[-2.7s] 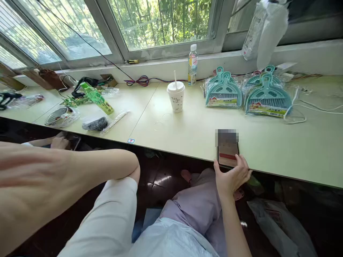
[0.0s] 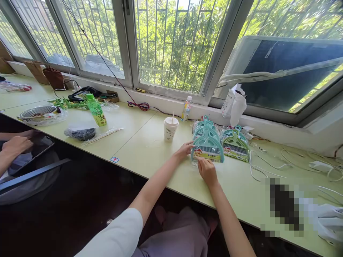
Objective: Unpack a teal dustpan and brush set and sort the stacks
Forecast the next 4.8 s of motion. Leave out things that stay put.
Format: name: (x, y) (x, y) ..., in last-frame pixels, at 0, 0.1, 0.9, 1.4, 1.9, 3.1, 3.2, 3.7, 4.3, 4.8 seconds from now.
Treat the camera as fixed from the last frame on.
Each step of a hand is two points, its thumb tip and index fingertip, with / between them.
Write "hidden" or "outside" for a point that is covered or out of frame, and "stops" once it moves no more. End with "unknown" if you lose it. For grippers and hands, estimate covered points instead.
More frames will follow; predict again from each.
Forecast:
teal dustpan: (207, 145) (206, 141) (208, 150) (220, 148) (208, 151) (205, 151) (204, 155) (206, 165) (214, 167) (215, 167)
teal hand brush: (207, 146) (206, 143) (208, 151) (220, 149) (209, 152) (232, 160) (233, 167) (237, 187) (223, 177) (215, 170)
yellow-green label card: (207, 155) (206, 151) (212, 157) (223, 157) (214, 158) (275, 191) stops
clear plastic bag: (206, 148) (204, 145) (199, 142) (186, 131) stops
left hand: (196, 147)/(198, 143) (195, 146)/(197, 142) (192, 141)/(195, 142) (192, 141)/(197, 144) (201, 150)/(201, 145) (195, 141)/(198, 142) (196, 143)/(199, 144) (197, 151)/(195, 155) (202, 157)/(200, 159) (198, 158)/(204, 154)
right hand: (198, 161)/(194, 159) (202, 158)/(199, 158) (214, 156)/(219, 154) (224, 159)/(228, 157) (214, 157)/(216, 156) (231, 151)/(228, 153) (230, 159)/(232, 161) (233, 177)/(237, 178) (221, 167)/(223, 167) (211, 163)/(213, 162)

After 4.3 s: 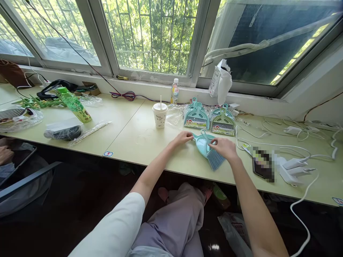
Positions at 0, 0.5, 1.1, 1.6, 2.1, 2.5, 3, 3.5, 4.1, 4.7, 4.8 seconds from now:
teal dustpan: (204, 146) (205, 146) (205, 146) (204, 148) (198, 141) (200, 141) (201, 143) (190, 130) (192, 128) stops
teal hand brush: (213, 153) (206, 149) (205, 148) (204, 149) (198, 142) (200, 141) (201, 144) (190, 131) (192, 128) stops
yellow-green label card: (257, 156) (257, 156) (257, 156) (257, 156) (254, 152) (226, 156) (229, 164) (205, 141) (198, 131) stops
left hand: (193, 138)/(192, 141) (190, 140)/(195, 136) (190, 141)/(196, 142) (188, 140)/(194, 142) (188, 133)/(182, 129) (190, 139)/(185, 130) (194, 142)/(191, 137) (189, 135)/(186, 128) (190, 136)/(185, 127) (192, 138)/(189, 127) (192, 138)/(189, 127)
right hand: (210, 144)/(213, 145) (202, 142)/(203, 142) (198, 142)/(199, 142) (198, 143)/(199, 143) (248, 156)/(246, 154) (225, 152)/(227, 149) (216, 154)/(222, 155) (212, 138)/(213, 139) (205, 130)/(211, 129) (198, 133)/(204, 132) (198, 134)/(203, 131)

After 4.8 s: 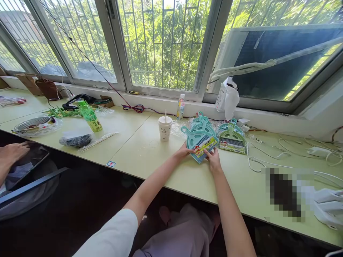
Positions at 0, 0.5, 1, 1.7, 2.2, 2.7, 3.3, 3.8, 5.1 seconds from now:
teal dustpan: (199, 143) (200, 142) (200, 142) (211, 141) (212, 141) (209, 141) (204, 142) (206, 141) (213, 140)
teal hand brush: (200, 143) (200, 142) (201, 142) (212, 142) (213, 142) (210, 141) (205, 142) (207, 142) (214, 141)
yellow-green label card: (205, 147) (205, 147) (204, 146) (216, 146) (217, 146) (214, 145) (209, 145) (210, 146) (212, 151)
clear plastic bag: (180, 128) (180, 128) (180, 128) (178, 130) (178, 123) (187, 126) (189, 126) (196, 132) (209, 135)
left hand: (197, 153)/(194, 141) (198, 151)/(196, 141) (199, 152)/(195, 140) (183, 140)/(185, 142) (181, 137)/(186, 130) (190, 138)/(185, 127) (186, 130)/(184, 127) (196, 144)/(200, 140) (208, 154)/(200, 137)
right hand: (203, 148)/(210, 146) (206, 149)/(209, 145) (205, 149)/(208, 145) (215, 149)/(219, 146) (216, 149)/(219, 146) (213, 149)/(217, 145) (210, 150)/(213, 145) (209, 149)/(213, 145) (220, 147)/(220, 146)

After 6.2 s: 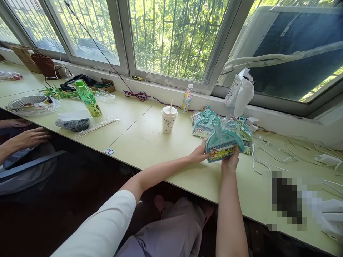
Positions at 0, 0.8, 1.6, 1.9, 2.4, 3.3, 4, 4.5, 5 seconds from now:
teal dustpan: (222, 141) (223, 140) (218, 137) (219, 138) (220, 137) (217, 136) stops
teal hand brush: (222, 142) (223, 142) (218, 138) (219, 140) (220, 138) (218, 137) stops
yellow-green label card: (222, 151) (221, 151) (220, 144) (221, 147) (222, 145) (220, 144) stops
clear plastic bag: (221, 136) (222, 137) (216, 134) (218, 136) (218, 135) (215, 133) (217, 135) stops
left hand: (213, 155)/(211, 137) (210, 155)/(211, 136) (208, 148)/(205, 131) (213, 153)/(209, 135) (206, 145)/(208, 142) (207, 138)/(197, 129) (212, 147)/(211, 141) (208, 144)/(208, 141) (210, 145)/(208, 139)
right hand: (235, 146)/(232, 145) (237, 146)/(231, 144) (223, 146)/(226, 139) (221, 147)/(227, 140) (221, 146)/(228, 141) (219, 145)/(226, 139) stops

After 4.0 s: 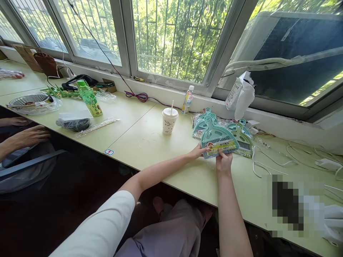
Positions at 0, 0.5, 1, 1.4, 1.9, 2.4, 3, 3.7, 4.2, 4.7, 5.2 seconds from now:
teal dustpan: (218, 138) (217, 139) (217, 138) (217, 139) (217, 138) (204, 130) (205, 135) (208, 139) (212, 139) (206, 131) hidden
teal hand brush: (218, 140) (218, 140) (218, 140) (218, 141) (217, 139) (204, 132) (205, 137) (208, 140) (212, 140) (206, 132) hidden
yellow-green label card: (220, 147) (219, 148) (219, 146) (219, 147) (218, 146) (205, 137) (205, 143) (206, 148) (210, 146) (205, 140) hidden
clear plastic bag: (217, 137) (217, 138) (217, 138) (217, 139) (217, 138) (205, 133) (205, 137) (208, 139) (212, 139) (206, 131) hidden
left hand: (212, 149)/(211, 143) (209, 147)/(208, 143) (211, 147)/(208, 141) (211, 149)/(208, 140) (209, 148)/(206, 137) (195, 137)/(194, 131) (197, 142)/(198, 141) (199, 149)/(200, 143) (202, 144)/(201, 139) (196, 135)/(194, 136) unknown
right hand: (219, 148)/(226, 143) (219, 148)/(226, 143) (219, 148)/(225, 142) (218, 148)/(224, 142) (219, 148)/(223, 143) (220, 151)/(229, 145) (221, 146)/(221, 142) (218, 148)/(226, 144) (221, 151)/(225, 150) (218, 145)/(221, 142) (213, 145)/(211, 143)

